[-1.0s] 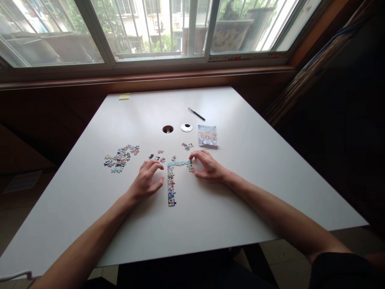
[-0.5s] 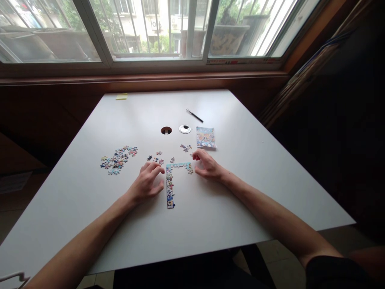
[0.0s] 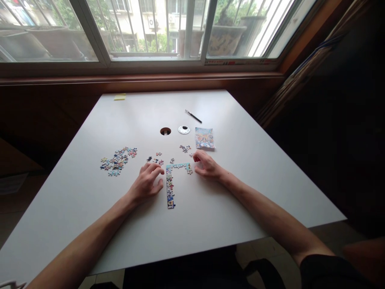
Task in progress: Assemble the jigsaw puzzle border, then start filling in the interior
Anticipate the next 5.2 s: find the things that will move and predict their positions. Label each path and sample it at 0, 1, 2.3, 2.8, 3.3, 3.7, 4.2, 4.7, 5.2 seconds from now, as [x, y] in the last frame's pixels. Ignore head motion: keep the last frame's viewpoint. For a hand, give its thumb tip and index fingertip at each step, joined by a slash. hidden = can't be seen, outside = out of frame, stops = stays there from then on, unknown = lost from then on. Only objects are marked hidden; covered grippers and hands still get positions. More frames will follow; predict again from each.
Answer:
small multicolored jigsaw piece: [172, 161] [172, 159] [171, 155] [181, 174] [187, 177] [194, 173] [191, 176] stops
left hand: [160, 179]/[164, 176] [174, 158]/[176, 159] [171, 155]/[172, 157] [178, 175]/[180, 175] [185, 179]/[185, 178] [178, 177]/[178, 173] [177, 183]/[183, 172] stops
right hand: [198, 167]/[197, 163] [200, 166]/[201, 164] [199, 166]/[200, 165] [194, 175]/[194, 171] [191, 180]/[190, 176] [196, 175]/[196, 172] [195, 176]/[194, 173] [195, 175]/[194, 172] [195, 177]/[191, 177]

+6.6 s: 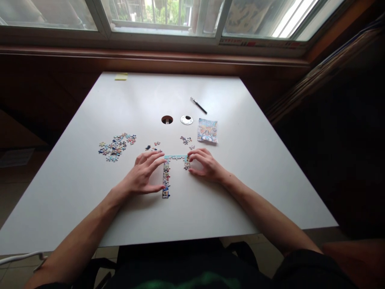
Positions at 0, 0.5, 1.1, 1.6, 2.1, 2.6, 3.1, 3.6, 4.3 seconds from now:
left hand: [163, 185]/[167, 162] [165, 190]/[170, 163] [148, 177]/[148, 178] stops
right hand: [191, 169]/[191, 164] [191, 169]/[191, 164] [198, 166]/[205, 168] [198, 166]/[204, 168] [198, 166]/[204, 167] [197, 165]/[204, 167] [195, 160]/[197, 161] [188, 142]/[185, 142] [187, 144]/[186, 146]

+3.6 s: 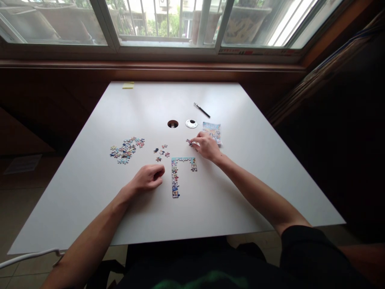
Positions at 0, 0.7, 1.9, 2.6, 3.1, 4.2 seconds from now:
small dark patterned jigsaw piece: [191, 144] [191, 146] [197, 167] [196, 172] stops
right hand: [193, 144]/[191, 144] [192, 147]/[191, 148] [200, 168]/[198, 166] [198, 174]/[197, 172] stops

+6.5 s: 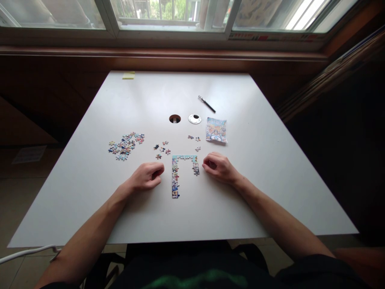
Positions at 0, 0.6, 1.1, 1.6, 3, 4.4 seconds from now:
left hand: [155, 178]/[156, 177] [154, 178]/[155, 177] [155, 178]/[155, 177] [155, 178]/[155, 177] [155, 178]/[155, 177] [163, 159]/[165, 150]

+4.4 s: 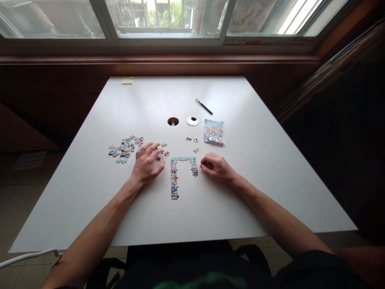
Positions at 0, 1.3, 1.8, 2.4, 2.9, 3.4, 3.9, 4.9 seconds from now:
small reddish jigsaw piece: hidden hidden [143, 140] [152, 149] [164, 164] [180, 186] [181, 187] [195, 176]
left hand: [162, 161]/[164, 152] [161, 161]/[166, 147] [144, 146]/[142, 141] [153, 152]/[152, 146] [169, 173]/[159, 165] [187, 198]/[176, 188] [189, 200]/[178, 189] [175, 180]/[172, 181]
right hand: [203, 166]/[204, 168] [204, 165]/[205, 167] [204, 164]/[205, 166] [203, 164]/[204, 166] [204, 164]/[205, 166] [188, 193]/[187, 188] [187, 194]/[186, 192] [201, 179]/[200, 178]

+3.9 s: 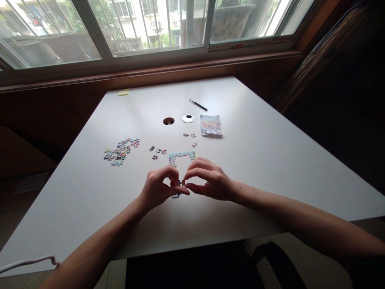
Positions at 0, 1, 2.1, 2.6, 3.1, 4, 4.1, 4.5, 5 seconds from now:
small reddish jigsaw piece: [182, 183] [197, 173] stops
left hand: [190, 193]/[177, 183] [174, 175]/[171, 176] [173, 175]/[171, 177] [174, 175]/[171, 177] [164, 170]/[161, 173] [147, 158]/[148, 154] [151, 158]/[153, 155] [154, 159]/[153, 154] [153, 160]/[157, 158]
right hand: [187, 186]/[186, 183] [202, 173]/[202, 171] [200, 174]/[198, 174] [200, 174]/[198, 175] [209, 150]/[211, 153] stops

